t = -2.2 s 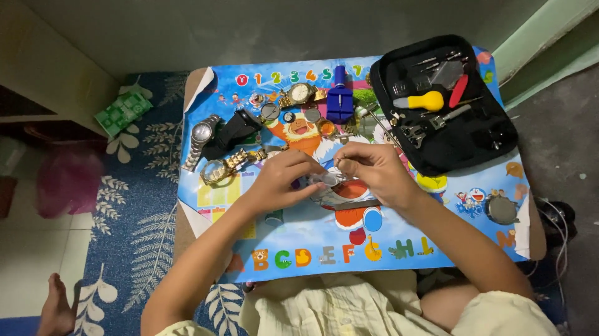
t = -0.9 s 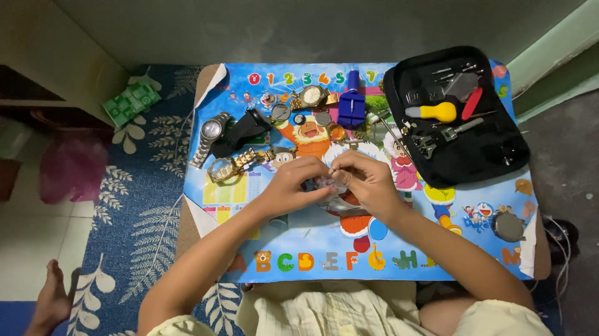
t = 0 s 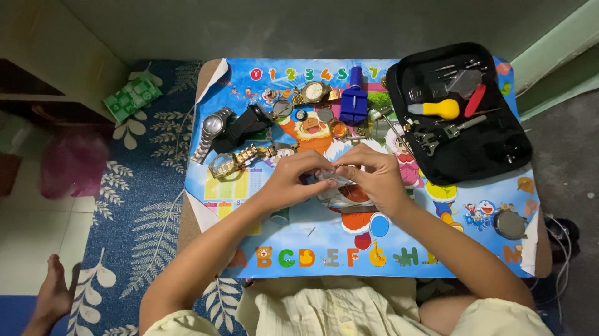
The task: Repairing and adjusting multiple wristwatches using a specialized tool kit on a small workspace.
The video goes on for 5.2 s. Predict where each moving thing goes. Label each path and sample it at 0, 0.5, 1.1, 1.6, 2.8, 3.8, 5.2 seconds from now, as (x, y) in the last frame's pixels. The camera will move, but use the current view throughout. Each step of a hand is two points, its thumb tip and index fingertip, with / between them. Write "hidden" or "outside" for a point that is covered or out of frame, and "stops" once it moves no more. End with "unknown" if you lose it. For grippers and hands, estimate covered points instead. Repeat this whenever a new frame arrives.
right hand: (334, 169)/(332, 167) (336, 174)/(334, 168) (335, 172)/(335, 165) (302, 189)/(305, 184) (321, 180)/(328, 182) (462, 124)/(465, 112) (462, 115)/(447, 126)

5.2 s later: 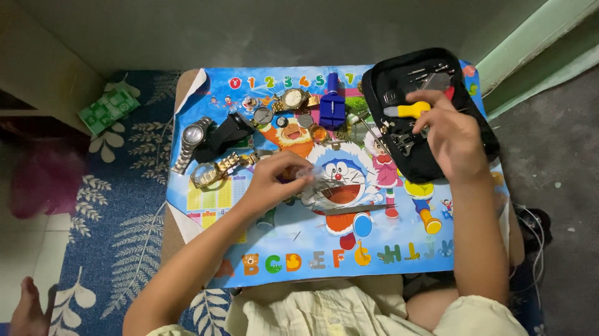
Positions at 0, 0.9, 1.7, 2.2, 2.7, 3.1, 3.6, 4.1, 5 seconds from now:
small clear plastic bag: (312, 175) (264, 142) (277, 149) (280, 152) (281, 152) (283, 154) (289, 157) (302, 171) (323, 189)
bunch of small metal watch pins: (328, 190) (305, 194) (313, 194) (319, 190) (323, 187) (321, 187) (319, 189) (320, 187) hidden
left hand: (310, 180)/(311, 171) (269, 138)/(266, 137) (284, 147)/(279, 143) (287, 150)/(283, 144) (289, 149)/(284, 145) (290, 153)/(286, 148) (294, 156)/(291, 152) (307, 172)/(305, 164) (323, 195)/(320, 185)
right hand: (434, 117)/(422, 129) (306, 212)/(307, 209) (322, 200)/(319, 186) (326, 196)/(321, 176) (342, 191)/(325, 173) (336, 199)/(322, 176) (326, 184)/(330, 184) (329, 177)/(328, 178) (326, 172)/(323, 175)

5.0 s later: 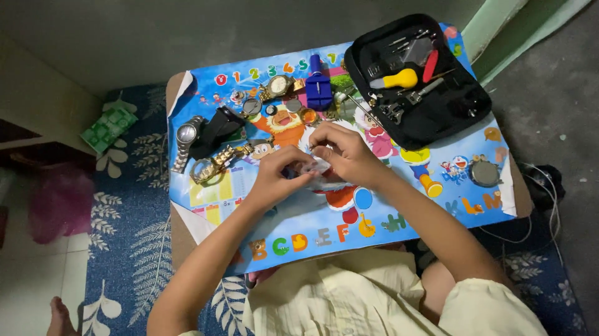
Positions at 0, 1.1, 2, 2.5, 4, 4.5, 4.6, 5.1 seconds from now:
small clear plastic bag: (315, 167) (308, 165) (308, 164) (306, 160) (288, 148) (289, 148) (290, 149) (294, 151)
metal tweezers: (337, 189) (337, 189) (337, 189) (337, 189) (337, 163) (334, 163) (333, 167) (342, 171)
left hand: (316, 173)/(313, 164) (312, 171)/(310, 162) (310, 171)/(310, 160) (309, 164)/(307, 151) (292, 150)/(289, 140) (293, 150)/(290, 142) stops
right hand: (314, 148)/(313, 152) (313, 154)/(311, 158) (319, 159)/(312, 153) (360, 168)/(357, 147) (338, 168)/(343, 163) (332, 172)/(329, 168) (332, 177)/(330, 173) (334, 172)/(333, 171)

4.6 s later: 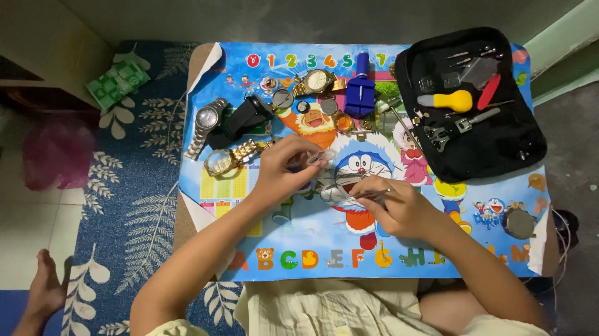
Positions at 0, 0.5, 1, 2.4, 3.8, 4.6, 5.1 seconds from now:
small clear plastic bag: (320, 159) (324, 162) (303, 148) (301, 143) (306, 144) (309, 145) (327, 167)
metal tweezers: (369, 194) (380, 203) (426, 168) (448, 188) stops
bunch of small metal watch pins: (334, 188) (334, 188) (334, 188) (324, 175) (325, 189) (324, 190) (336, 177)
left hand: (323, 162)/(323, 153) (327, 165)/(324, 153) (309, 145)/(304, 142) (308, 139)/(303, 138) (316, 141)/(310, 137) (318, 141)/(313, 140) (329, 168)/(327, 163)
right hand: (361, 199)/(361, 195) (366, 195)/(366, 195) (424, 187)/(437, 194) (319, 185)/(338, 159) (328, 202)/(326, 188) (323, 195)/(325, 192) (329, 192)/(332, 188)

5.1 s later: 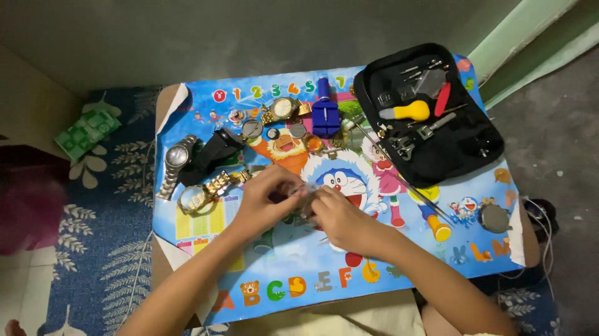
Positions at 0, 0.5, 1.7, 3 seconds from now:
small clear plastic bag: (303, 192) (317, 198) (303, 200) (280, 185)
bunch of small metal watch pins: (312, 202) (328, 196) (311, 201) hidden
left hand: (305, 192)/(302, 188) (314, 198)/(310, 191) (313, 200)/(308, 191) (291, 182)/(285, 175)
right hand: (309, 216)/(312, 211) (335, 185)/(334, 191) (313, 198)/(312, 194) (293, 246)/(293, 216)

